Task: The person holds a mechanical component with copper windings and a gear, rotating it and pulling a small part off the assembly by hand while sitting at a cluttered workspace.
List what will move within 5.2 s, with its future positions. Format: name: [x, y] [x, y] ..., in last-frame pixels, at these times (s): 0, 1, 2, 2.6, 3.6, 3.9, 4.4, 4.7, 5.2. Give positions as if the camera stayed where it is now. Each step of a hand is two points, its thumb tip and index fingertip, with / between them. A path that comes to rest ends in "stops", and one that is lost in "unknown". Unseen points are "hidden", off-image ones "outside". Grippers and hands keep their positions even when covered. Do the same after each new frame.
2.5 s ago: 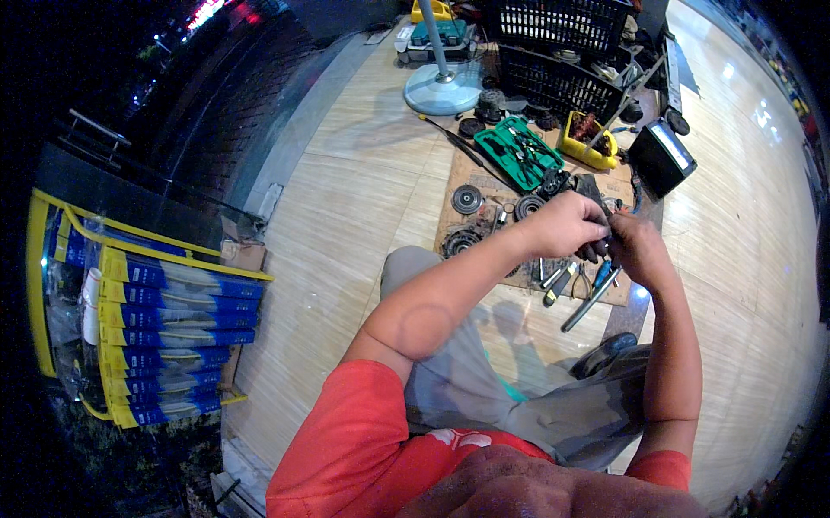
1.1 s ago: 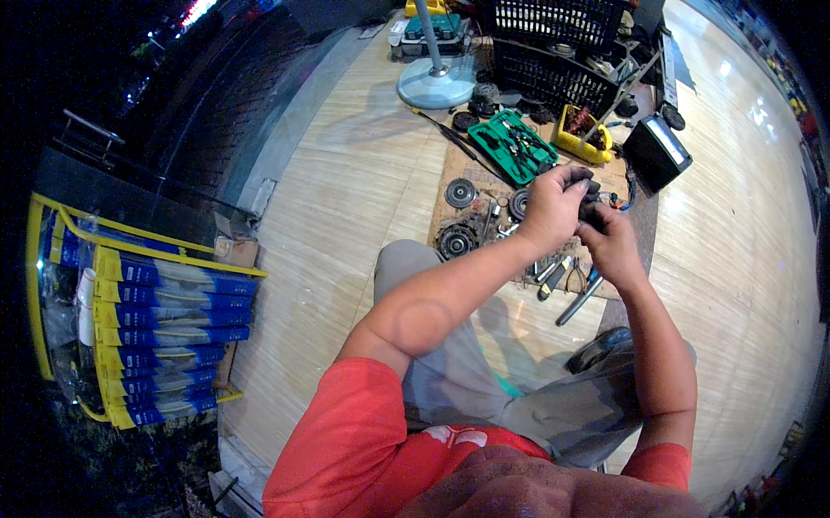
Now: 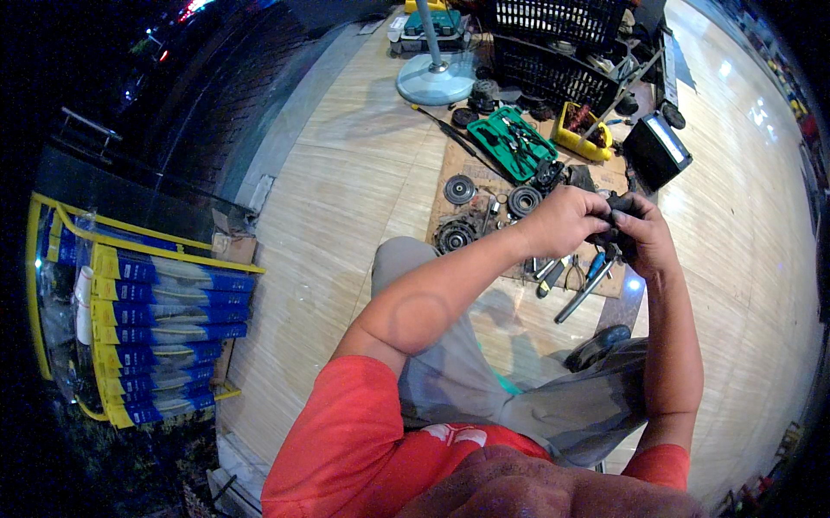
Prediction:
small dark mechanical component: [611, 218] [572, 173] [578, 222] [578, 181] [575, 180] [579, 214] [580, 193] [571, 183] [564, 174]
left hand: [603, 227]/[606, 226] [564, 155]/[572, 152] [580, 223]/[579, 220] [571, 168]/[580, 166] [569, 160]/[579, 160] [579, 211]/[583, 212] [576, 193]/[573, 190] [567, 169]/[576, 167] [557, 158]/[566, 157]
right hand: [617, 213]/[610, 205] [582, 210]/[572, 197] [598, 212]/[608, 208] [575, 206]/[573, 200] [577, 214]/[577, 206] [581, 220]/[589, 214] [584, 203]/[590, 200] [566, 204]/[560, 203] [561, 211]/[552, 211]

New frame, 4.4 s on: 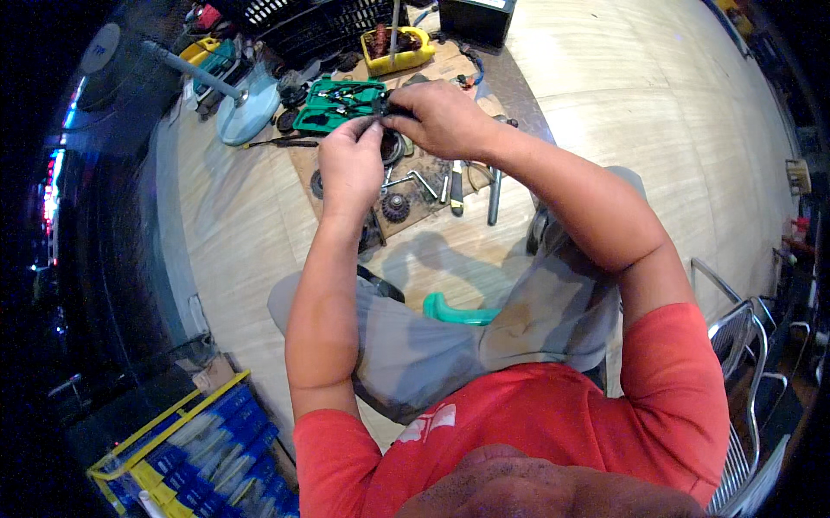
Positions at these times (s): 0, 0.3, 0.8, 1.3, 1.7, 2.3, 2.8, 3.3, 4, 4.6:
small dark mechanical component: [383, 118] [365, 118] [354, 115] [333, 112] [233, 136] [216, 142] [265, 114] [355, 100] [378, 102] [370, 105]
left hand: [378, 122]/[379, 119] [349, 110]/[357, 100] [335, 109]/[343, 100] [317, 107]/[323, 97] [217, 134]/[223, 121] [200, 147]/[202, 135] [251, 116]/[253, 105] [337, 98]/[342, 85] [366, 101]/[367, 94] [357, 104]/[359, 98]
right hand: [391, 124]/[398, 115] [376, 140]/[375, 142] [374, 151]/[370, 156] [375, 159]/[368, 161] [384, 169]/[387, 166] [414, 141]/[431, 140] [434, 178]/[416, 124] [378, 136]/[375, 111] [382, 126]/[387, 114] [385, 125]/[394, 114]

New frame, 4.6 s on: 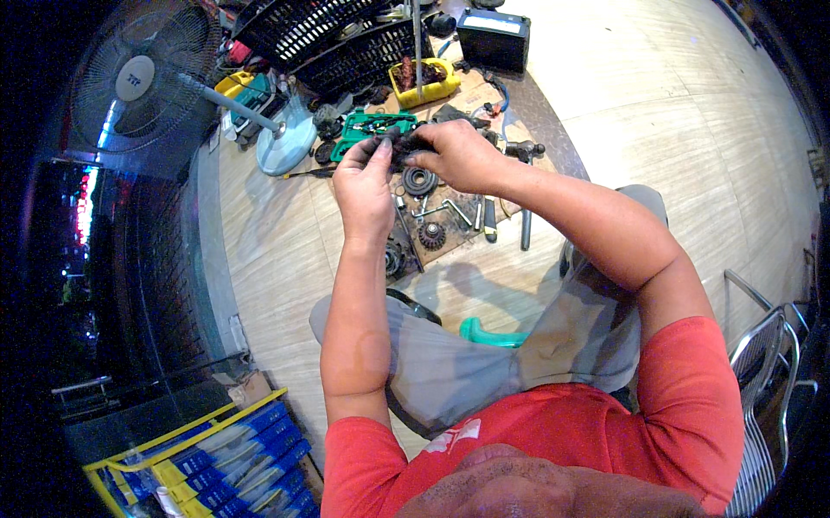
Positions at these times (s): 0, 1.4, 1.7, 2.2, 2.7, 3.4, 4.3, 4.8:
small dark mechanical component: [397, 142] [426, 167] [435, 173] [412, 144] [399, 145] stops
left hand: [385, 141]/[386, 136] [424, 165]/[429, 163] [433, 174]/[434, 170] [406, 146]/[411, 138] [389, 142]/[393, 135] [398, 142]/[399, 136] [396, 143]/[394, 139] [387, 137]/[393, 130]
right hand: [412, 160]/[420, 149] [438, 165]/[442, 151] [443, 154]/[449, 143] [422, 153]/[429, 147] [419, 161]/[426, 149] [417, 170]/[418, 156] [422, 163]/[428, 155] [421, 168]/[429, 162]

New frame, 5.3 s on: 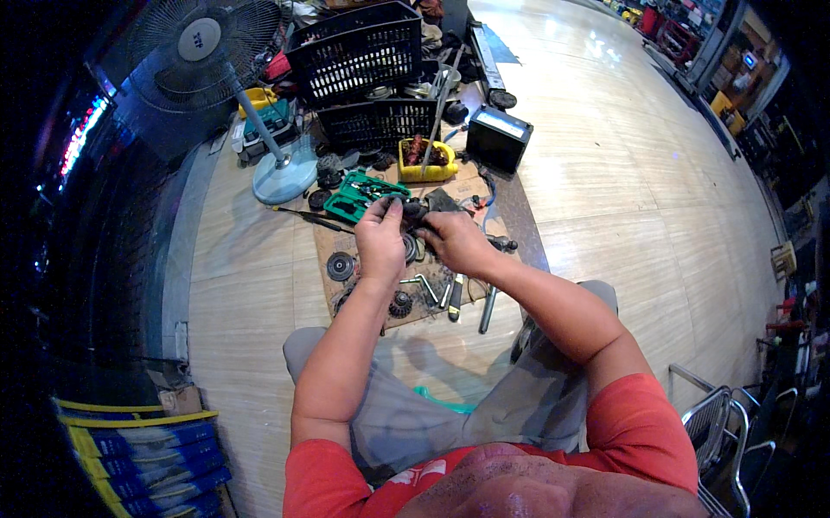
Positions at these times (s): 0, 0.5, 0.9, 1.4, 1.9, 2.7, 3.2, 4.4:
small dark mechanical component: [409, 207] [408, 207] [402, 206] [405, 207] [404, 207] [432, 221] stops
left hand: [394, 200]/[400, 198] [393, 197]/[400, 194] [390, 196]/[398, 193] [391, 199]/[398, 195] [388, 195]/[396, 193] [416, 232]/[424, 223] [421, 226]/[420, 219] [427, 227]/[425, 220]
right hand: [420, 234]/[429, 230] [421, 229]/[427, 229] [419, 230]/[425, 228] [419, 237]/[429, 235] [421, 236]/[432, 232] [439, 230]/[445, 224] [441, 217]/[450, 216] [442, 220]/[447, 215]

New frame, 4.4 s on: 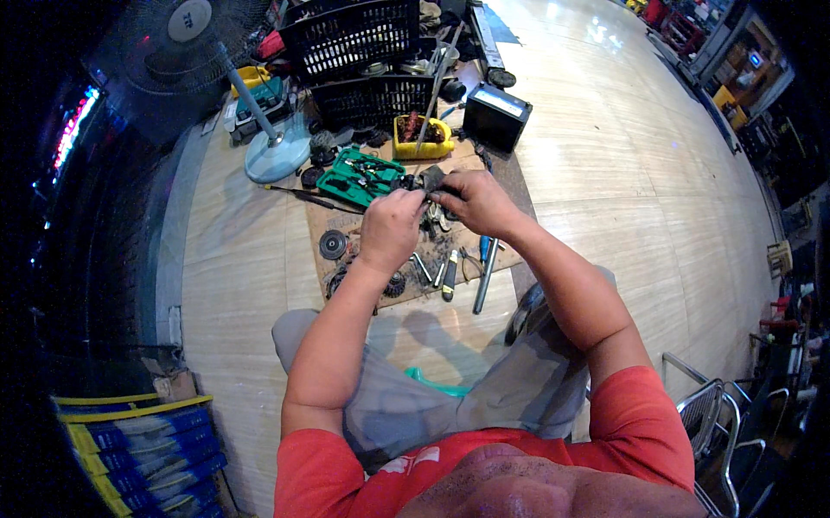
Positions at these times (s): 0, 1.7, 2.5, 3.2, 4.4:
small dark mechanical component: [429, 193] [428, 186] [438, 197] [436, 193] [445, 188]
left hand: [423, 205]/[421, 197] [421, 190]/[428, 194] [431, 208]/[426, 208] [426, 192]/[432, 201] [443, 198]/[444, 196]
right hand: [438, 197]/[443, 192] [442, 191]/[445, 186] [444, 199]/[456, 195] [444, 192]/[437, 188] [451, 182]/[449, 181]

